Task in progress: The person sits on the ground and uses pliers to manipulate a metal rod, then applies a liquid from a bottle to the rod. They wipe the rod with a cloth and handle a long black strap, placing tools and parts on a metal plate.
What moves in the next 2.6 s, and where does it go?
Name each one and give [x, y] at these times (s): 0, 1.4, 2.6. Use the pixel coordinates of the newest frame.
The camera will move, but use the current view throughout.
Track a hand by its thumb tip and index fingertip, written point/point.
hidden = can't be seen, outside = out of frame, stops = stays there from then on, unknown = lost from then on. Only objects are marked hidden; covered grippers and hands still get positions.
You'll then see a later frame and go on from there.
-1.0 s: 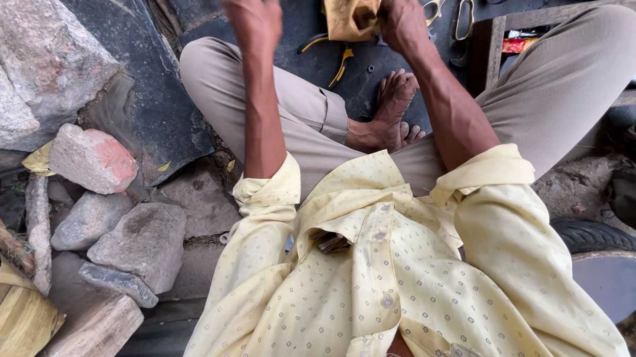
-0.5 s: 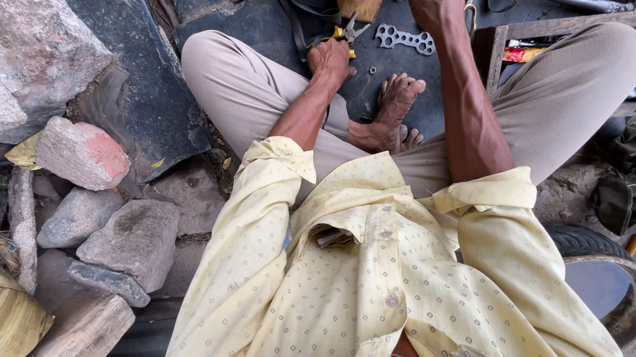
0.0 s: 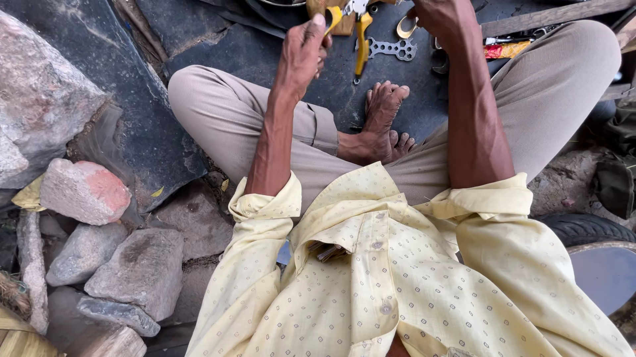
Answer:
yellow-handled pliers: [353, 14] [325, 42] [274, 7]
left hand: [324, 24]/[330, 46] [270, 31]/[267, 42] [289, 3]/outside
right hand: outside/[410, 4] [327, 54]/[330, 42] [346, 24]/outside

